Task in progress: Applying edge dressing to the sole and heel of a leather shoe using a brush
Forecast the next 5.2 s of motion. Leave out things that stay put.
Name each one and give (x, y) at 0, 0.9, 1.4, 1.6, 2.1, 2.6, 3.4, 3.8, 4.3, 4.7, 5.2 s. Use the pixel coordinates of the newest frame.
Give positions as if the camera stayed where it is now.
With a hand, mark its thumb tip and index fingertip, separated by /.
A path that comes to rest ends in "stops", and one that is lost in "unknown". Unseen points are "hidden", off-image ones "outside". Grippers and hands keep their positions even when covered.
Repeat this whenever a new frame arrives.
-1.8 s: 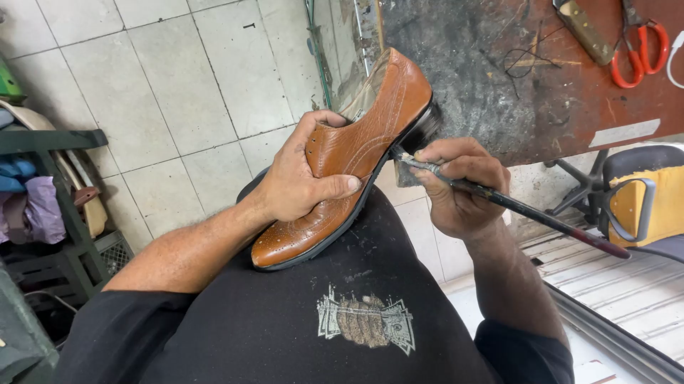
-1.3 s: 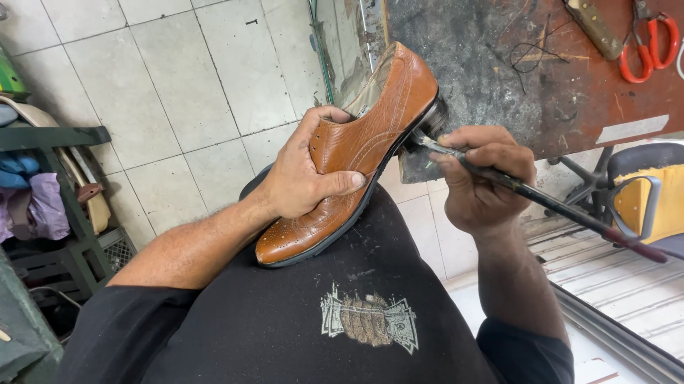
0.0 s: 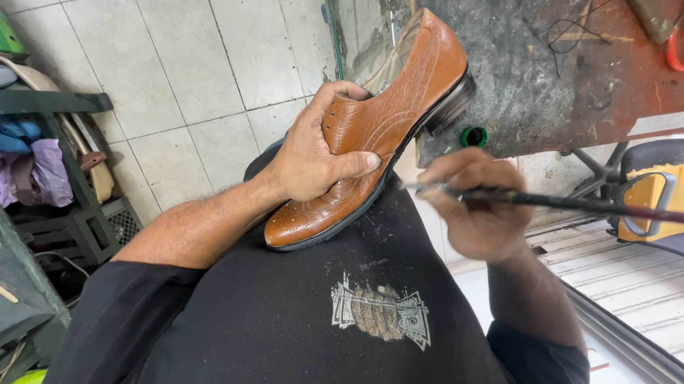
long-handled paintbrush: (550, 203) (543, 199) (557, 196) (567, 188) (573, 181) (581, 156) (627, 74) (624, 72) (631, 102) (627, 64) (646, 99)
right hand: (421, 192)/(453, 189) (440, 170)/(478, 174) (448, 154)/(480, 156) (460, 140)/(497, 143) (454, 149)/(489, 145) (474, 124)/(501, 131) (525, 58)/(554, 60) (524, 56)/(551, 56) (514, 96)/(551, 89) (521, 62)/(558, 57) (510, 85)/(539, 84)

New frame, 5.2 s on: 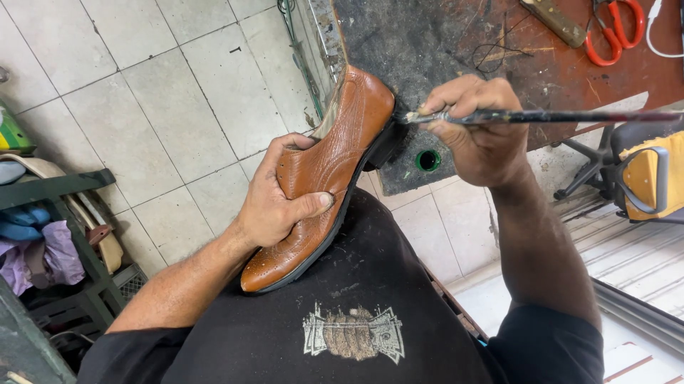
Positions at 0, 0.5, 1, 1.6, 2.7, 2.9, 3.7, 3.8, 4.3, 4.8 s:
brown leather shoe: (325, 174) (324, 173) (326, 172) (323, 172) (321, 172) (317, 168) (315, 138) (318, 137) (316, 136) (342, 122)
long-handled paintbrush: (542, 116) (538, 116) (535, 114) (497, 183) (573, 191) (560, 180) (485, 223) (482, 221) (502, 217) (515, 261)
left hand: (328, 199)/(310, 147) (330, 200)/(309, 145) (331, 203)/(311, 146) (335, 203)/(315, 146) (321, 220)/(305, 134) (321, 212)/(299, 132) (328, 166)/(292, 99) (331, 165)/(297, 99) (333, 165)/(295, 101) (356, 155)/(315, 73)
right hand: (431, 120)/(452, 117) (444, 128)/(472, 120) (432, 125)/(460, 123) (400, 163)/(428, 164) (509, 180)/(529, 170) (472, 168)/(498, 166) (457, 189)/(456, 203) (453, 190)/(451, 201) (463, 185)/(475, 194) (431, 247)/(467, 232)

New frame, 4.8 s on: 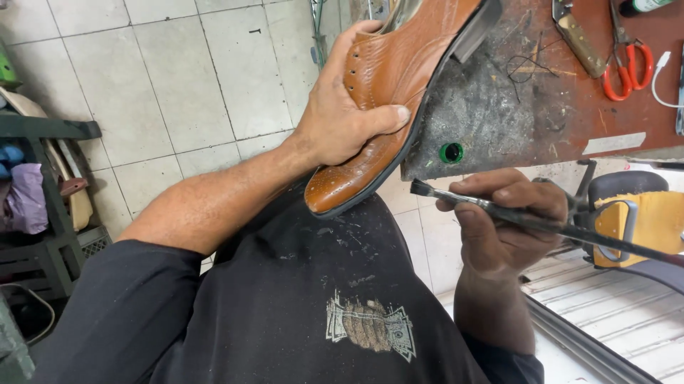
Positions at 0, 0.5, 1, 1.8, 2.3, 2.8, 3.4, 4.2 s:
brown leather shoe: (395, 80) (396, 80) (398, 91) (402, 92) (401, 86) (403, 70) (399, 63) (400, 71)
long-handled paintbrush: (550, 225) (534, 204) (554, 170) (531, 200) (530, 207) (497, 237) (510, 238) (532, 220)
left hand: (402, 114)/(379, 26) (407, 117)/(384, 23) (403, 126)/(384, 31) (407, 126)/(387, 30) (407, 120)/(385, 25) (409, 107)/(386, 13) (410, 96)/(377, 6) (406, 107)/(383, 9)
right hand: (466, 208)/(505, 196) (442, 191)/(478, 182) (458, 158)/(494, 151) (459, 163)/(477, 172) (457, 173)/(475, 179) (429, 194)/(445, 208) (425, 204)/(443, 203) (437, 178)/(458, 182)

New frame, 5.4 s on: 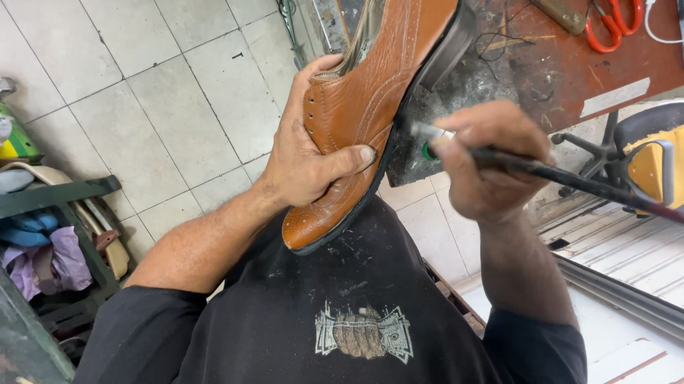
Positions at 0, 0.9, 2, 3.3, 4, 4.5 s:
brown leather shoe: (360, 112) (356, 116) (352, 103) (354, 78) (319, 93) (317, 112)
long-handled paintbrush: (545, 172) (565, 156) (498, 203) (514, 152) (561, 160) (543, 228)
left hand: (371, 152)/(337, 58) (366, 153)/(338, 64) (368, 134)/(327, 56) (390, 94)/(315, 41) (347, 97)/(287, 60) (348, 114)/(291, 91)
right hand: (447, 136)/(462, 144) (492, 107)/(504, 118) (416, 192)/(430, 190) (449, 149)/(456, 147) (479, 145)/(493, 146) (484, 222)/(505, 218)

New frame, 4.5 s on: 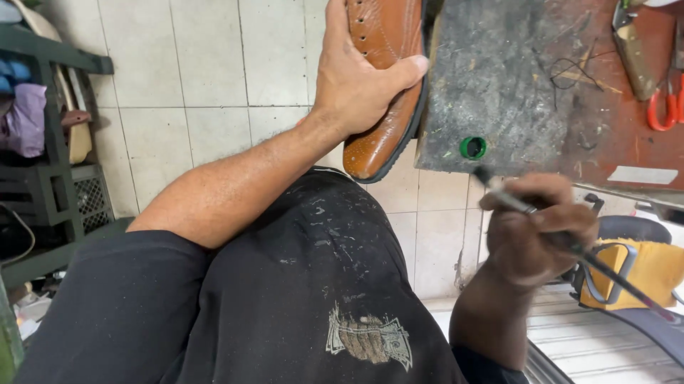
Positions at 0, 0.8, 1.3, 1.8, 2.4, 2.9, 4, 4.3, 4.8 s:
brown leather shoe: (389, 45) (316, 39) (267, 34) (301, 64) (352, 54) (357, 54) (362, 91) stops
long-handled paintbrush: (572, 245) (428, 254) (390, 253) (458, 245) (442, 285) (424, 304) (527, 221) (523, 220) (513, 229)
left hand: (421, 60)/(373, 9) (354, 60)/outside (292, 84)/outside (318, 119)/outside (378, 94)/outside (387, 85)/(351, 4) (364, 150)/(357, 13) (363, 152)/(367, 21) (371, 143)/(364, 15)
right hand: (510, 222)/(534, 224) (360, 209)/(380, 216) (333, 190)/(338, 203) (385, 178)/(401, 196) (369, 232)/(377, 256) (349, 256)/(364, 273) (456, 177)/(467, 184) (445, 177)/(465, 182) (420, 194)/(438, 197)

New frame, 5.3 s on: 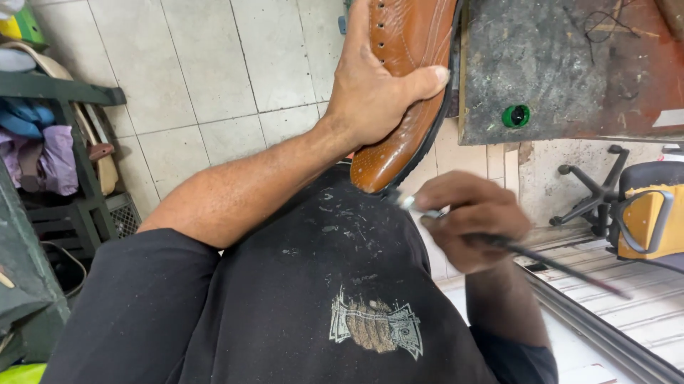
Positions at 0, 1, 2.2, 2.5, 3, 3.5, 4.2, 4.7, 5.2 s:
brown leather shoe: (411, 51) (395, 40) (406, 48) (410, 53) (421, 78) (426, 90) (429, 87) (427, 90) (414, 85)
long-handled paintbrush: (504, 244) (490, 244) (545, 207) (570, 186) (594, 166) (607, 157) (610, 167) (598, 168) (556, 194)
left hand: (441, 74)/(399, 11) (419, 44)/(376, 9) (430, 77)/outside (433, 88)/outside (430, 127)/(411, 27) (426, 138)/(416, 37) (430, 134)/(418, 27) (426, 136)/(416, 30) (425, 126)/(401, 27)
right hand: (424, 221)/(439, 230) (426, 201)/(440, 212) (458, 170)/(472, 178) (485, 142)/(489, 161) (507, 115)/(516, 129) (524, 91)/(535, 110) (500, 109)/(504, 131) (480, 126)/(488, 146) (455, 166)/(465, 179)

